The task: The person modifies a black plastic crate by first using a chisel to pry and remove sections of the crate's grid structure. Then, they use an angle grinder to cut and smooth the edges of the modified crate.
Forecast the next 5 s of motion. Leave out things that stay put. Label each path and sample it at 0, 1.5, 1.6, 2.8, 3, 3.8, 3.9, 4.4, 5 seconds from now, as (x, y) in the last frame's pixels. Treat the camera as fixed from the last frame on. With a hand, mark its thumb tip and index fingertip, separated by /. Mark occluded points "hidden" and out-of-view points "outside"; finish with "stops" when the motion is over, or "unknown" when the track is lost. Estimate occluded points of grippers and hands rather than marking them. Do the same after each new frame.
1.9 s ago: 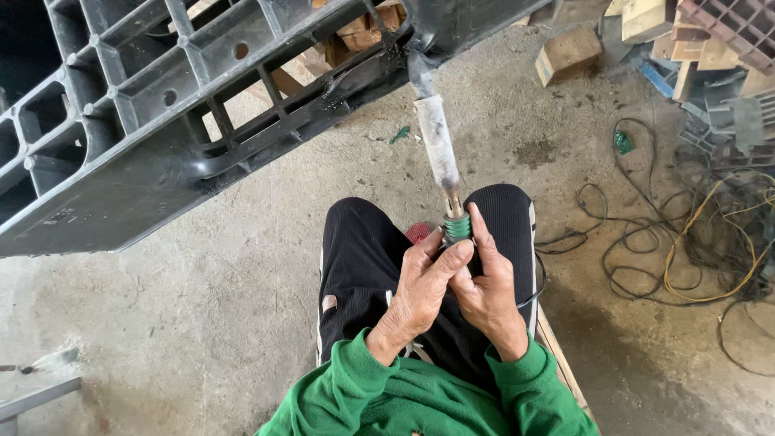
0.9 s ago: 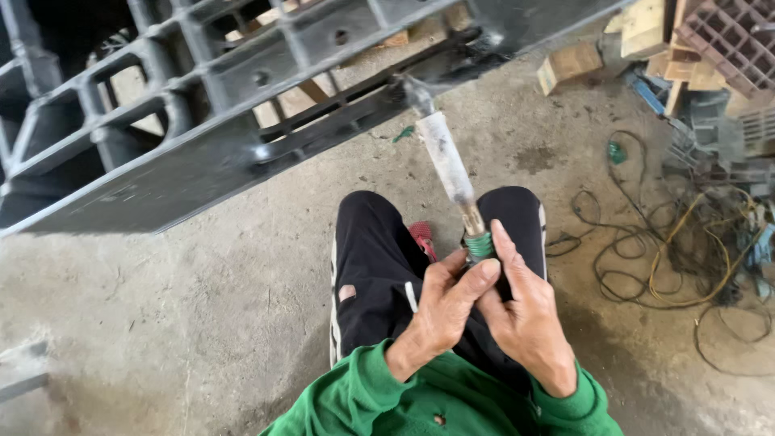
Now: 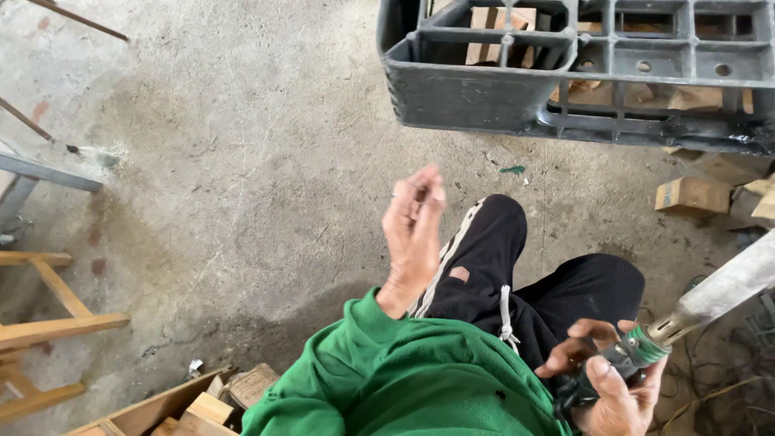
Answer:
soldering iron with green and black handle: (673, 325) (625, 156) (629, 152) (527, 48) (522, 32) (562, 77) (554, 77) (551, 43) outside
left hand: (438, 192)/(436, 172) outside outside outside outside outside outside outside outside
right hand: (594, 358)/(630, 326) (763, 217)/(685, 166) (774, 206)/(684, 154) (677, 4)/(590, 16) outside/(581, 2) (671, 33)/(623, 76) (641, 35)/(603, 79) outside/(596, 37) outside

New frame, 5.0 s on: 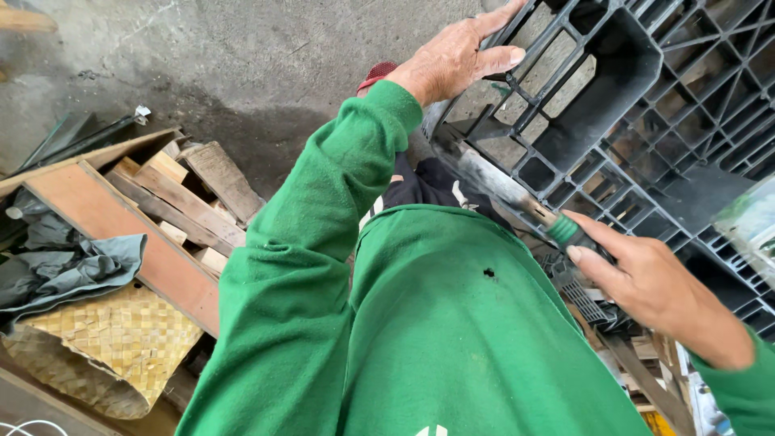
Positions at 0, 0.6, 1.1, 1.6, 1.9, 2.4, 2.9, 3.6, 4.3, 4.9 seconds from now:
soldering iron with green and black handle: (536, 211) (549, 156) (522, 116) (526, 127) (521, 116) (520, 123) (521, 117) (526, 131) (544, 162) (508, 234)
left hand: (517, 57)/outside (515, 65)/outside (521, 57)/outside (523, 54)/outside (541, 36)/outside (536, 57)/outside (528, 50)/outside (549, 43)/outside (549, 41)/outside (546, 33)/outside
right hand: (574, 255)/(563, 214) (678, 191)/(606, 142) (631, 120)/(564, 93) (668, 139)/(572, 103) (648, 138)/(568, 95) (646, 144)/(570, 101) (651, 142)/(567, 92) (660, 161)/(575, 114) (684, 195)/(617, 145) (540, 287)/(531, 245)

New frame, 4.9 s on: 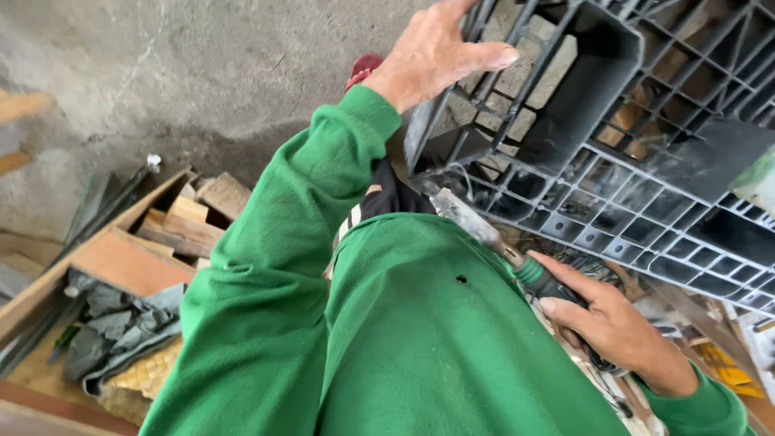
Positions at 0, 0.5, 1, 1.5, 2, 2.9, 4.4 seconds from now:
soldering iron with green and black handle: (509, 253) (511, 245) (547, 209) (580, 186) (618, 123) (621, 61) (635, 63)
left hand: (506, 57)/outside (506, 52)/outside (497, 27)/outside outside outside outside outside
right hand: (546, 307)/(534, 258) (542, 302)/(534, 248) (573, 275)/(578, 229) (625, 281)/(632, 202) (720, 193)/(696, 100) outside/(693, 19) outside/(704, 17)

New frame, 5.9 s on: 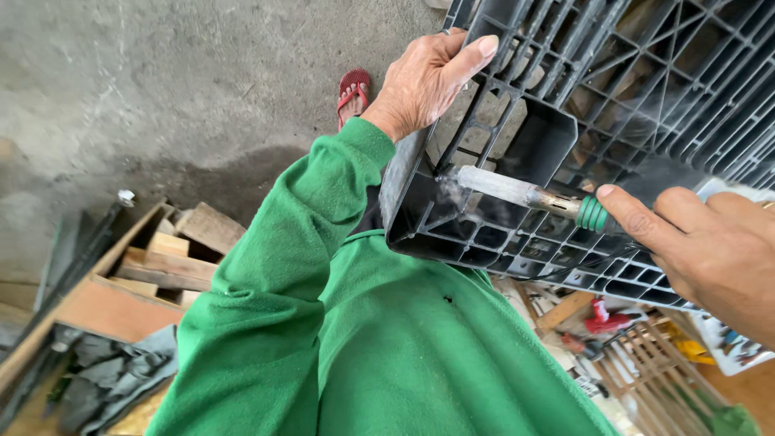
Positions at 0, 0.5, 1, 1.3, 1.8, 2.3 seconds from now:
soldering iron with green and black handle: (555, 202) (532, 218) (495, 279) (481, 268) (521, 275) (517, 261)
left hand: (491, 46)/(460, 81) (488, 45)/(463, 82) (480, 41)/(463, 77) (477, 38)/(456, 75) (470, 46)/(466, 55) (372, 150)/(367, 120)
right hand: (657, 242)/(603, 194) (631, 283)/(585, 219) (512, 341)/(512, 294) (503, 323)/(487, 290) (538, 326)/(517, 310) (541, 310)/(535, 315)

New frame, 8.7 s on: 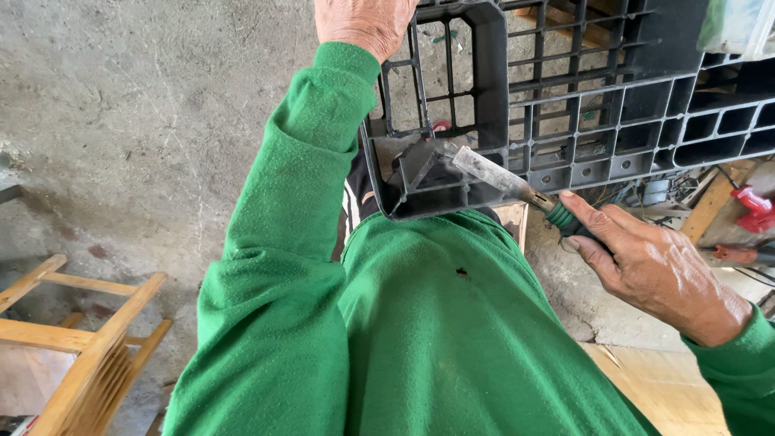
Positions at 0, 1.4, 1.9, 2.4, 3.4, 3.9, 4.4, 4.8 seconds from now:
soldering iron with green and black handle: (538, 199) (539, 189) (553, 187) (622, 159) outside outside hidden hidden
right hand: (566, 247)/(561, 187) (578, 228)/(567, 172) (593, 218)/(576, 162) (641, 218)/(642, 169) outside outside outside outside

